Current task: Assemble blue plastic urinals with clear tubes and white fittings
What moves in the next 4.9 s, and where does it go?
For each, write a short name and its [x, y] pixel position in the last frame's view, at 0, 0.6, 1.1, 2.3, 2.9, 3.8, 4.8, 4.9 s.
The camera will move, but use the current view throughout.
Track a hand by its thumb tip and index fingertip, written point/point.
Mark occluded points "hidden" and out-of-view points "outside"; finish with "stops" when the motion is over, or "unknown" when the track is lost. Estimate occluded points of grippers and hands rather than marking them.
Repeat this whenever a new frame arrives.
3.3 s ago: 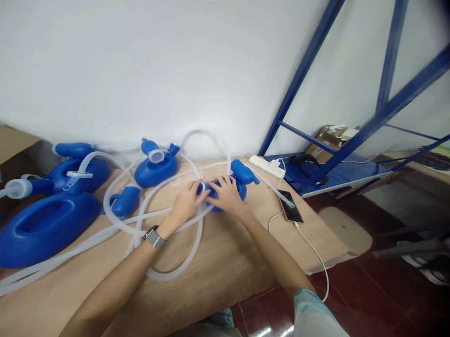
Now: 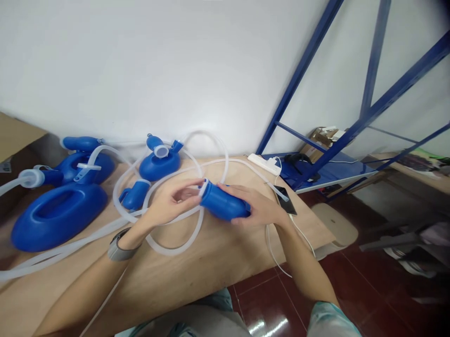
blue oval urinal tank: [238, 191] [238, 191] [238, 191] [238, 191] [238, 191] [231, 203] [229, 211] [229, 211]
blue receiver cup with handle: [225, 202] [216, 214] [196, 245] [244, 179] [237, 184] [242, 186] stops
white ring fitting: [203, 189] [196, 212] hidden [238, 174] hidden hidden [231, 184] [231, 184]
left hand: [200, 197]/[204, 177] [200, 226]/[203, 200] [177, 238]/[193, 200] [205, 193]/[203, 184] [184, 232]/[180, 231] [196, 195]/[197, 192] [186, 201]/[195, 197] [193, 205]/[203, 199]
right hand: [230, 223]/[216, 183] [210, 223]/[201, 201] [191, 265]/[180, 243] [240, 181]/[243, 171] [235, 179]/[231, 176] [212, 193]/[211, 170] [216, 206]/[215, 195] [215, 207]/[215, 196]

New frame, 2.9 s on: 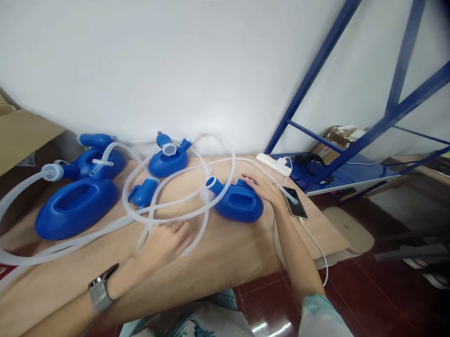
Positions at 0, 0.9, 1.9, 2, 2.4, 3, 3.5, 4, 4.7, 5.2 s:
blue oval urinal tank: [239, 202] [239, 203] [237, 213] [237, 214] [239, 219] [238, 221] stops
left hand: [191, 230]/[187, 228] [203, 193]/[204, 191] [194, 200]/[203, 196] [200, 204]/[211, 198] [208, 215]/[214, 193] [209, 222]/[218, 197] [215, 222]/[215, 194] [220, 212]/[222, 194] [222, 204]/[220, 207] [221, 205]/[215, 208]
right hand: [243, 179]/[239, 175] [219, 192]/[219, 169] [223, 206]/[223, 194] [222, 206]/[223, 195] [232, 219]/[220, 203] [230, 221]/[217, 199] [229, 223]/[218, 196] [230, 211]/[219, 201] [223, 213]/[217, 203] [223, 213]/[216, 208]

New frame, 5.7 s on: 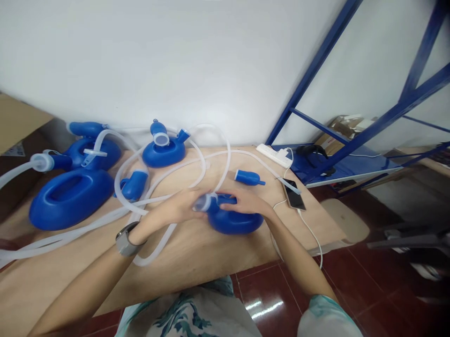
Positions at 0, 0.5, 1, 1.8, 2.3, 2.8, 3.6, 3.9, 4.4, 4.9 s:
blue oval urinal tank: [235, 216] [235, 217] [236, 218] [239, 219] [247, 214] stops
blue receiver cup with handle: [248, 178] [248, 178] [248, 178] [248, 178] [247, 177] [252, 178] [221, 191] [197, 218] [193, 234] [194, 226]
white ring fitting: [236, 175] [236, 175] [236, 175] [236, 175] [236, 175] [233, 171] [199, 187] [169, 216] hidden hidden
clear lid with strap: [205, 166] [205, 166] [205, 166] [205, 166] [206, 163] [215, 168] [192, 187] [166, 213] [156, 230] [165, 229]
left hand: [209, 210]/[214, 189] [204, 214]/[213, 192] [202, 210]/[217, 193] [207, 217]/[217, 199] [217, 172]/[217, 167] [216, 163]/[217, 171] [198, 200]/[199, 173] [163, 162]/[204, 172] [144, 218]/[178, 184] [185, 226]/[195, 194]
right hand: [220, 208]/[215, 192] [220, 214]/[214, 200] [222, 213]/[214, 191] [223, 217]/[214, 198] [249, 183]/[252, 171] [251, 187]/[255, 167] [219, 204]/[225, 177] [206, 230]/[200, 243] [192, 246]/[187, 258] [188, 237]/[188, 217]

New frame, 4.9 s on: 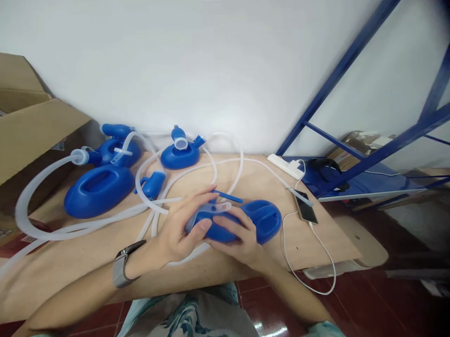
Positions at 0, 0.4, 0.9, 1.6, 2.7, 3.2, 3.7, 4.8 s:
blue receiver cup with handle: [218, 223] [219, 217] [209, 218] [205, 220] [210, 212] [207, 206] [163, 221] [161, 230]
clear lid with strap: [193, 223] [189, 220] [191, 200] [184, 209] hidden [181, 209] [138, 232] [138, 244]
left hand: [212, 222]/[221, 194] [204, 227]/[203, 223] [192, 194]/[200, 206] [195, 200]/[191, 217] [212, 212]/[206, 223] [203, 211]/[196, 194] [161, 227]/[148, 216] [161, 236]/[149, 225]
right hand: [208, 234]/[211, 215] [210, 230]/[202, 227] [206, 230]/[199, 226] [207, 210]/[206, 197] [219, 212]/[210, 185] [259, 189]/[255, 172] [285, 196]/[287, 188] [301, 183]/[298, 177]

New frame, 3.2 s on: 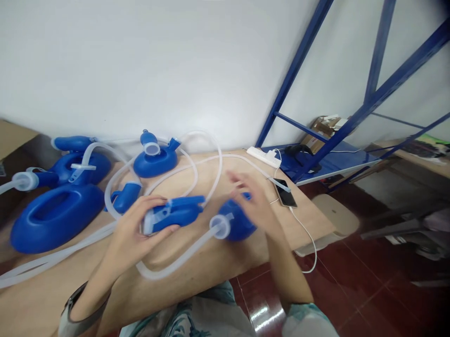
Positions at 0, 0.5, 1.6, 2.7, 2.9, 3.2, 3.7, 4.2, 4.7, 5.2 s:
blue receiver cup with handle: [176, 214] [136, 238] [136, 248] [150, 245] [150, 245] [152, 246] [156, 245] stops
clear lid with strap: [148, 223] [106, 256] [109, 270] [126, 264] [127, 264] [129, 264] [133, 261] [133, 262] [135, 260] [131, 260]
left hand: [174, 220]/[165, 203] [134, 244]/[119, 235] [136, 254]/[122, 244] [149, 254]/[139, 241] [149, 254]/[139, 241] [150, 254]/[140, 240] [154, 253]/[145, 239] stops
right hand: [231, 187]/[227, 169] [267, 186]/[268, 178] [277, 172]/[273, 167] [268, 170]/[267, 171] [265, 171]/[263, 172] [268, 169]/[266, 170] [264, 187]/[268, 164] [262, 184]/[269, 164] [259, 191]/[262, 171] [250, 187]/[254, 177]

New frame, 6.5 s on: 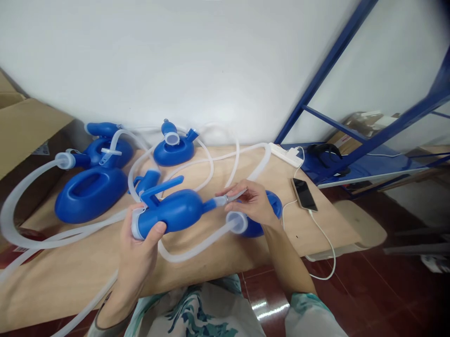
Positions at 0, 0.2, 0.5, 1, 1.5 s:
long clear tube with cap fitting: [169, 176] [171, 175] [173, 176] [184, 171] [181, 169]
right hand: [223, 209]/[229, 198] [224, 207]/[232, 197] [221, 211]/[221, 206] [217, 200]/[213, 184] [208, 206]/[204, 191]

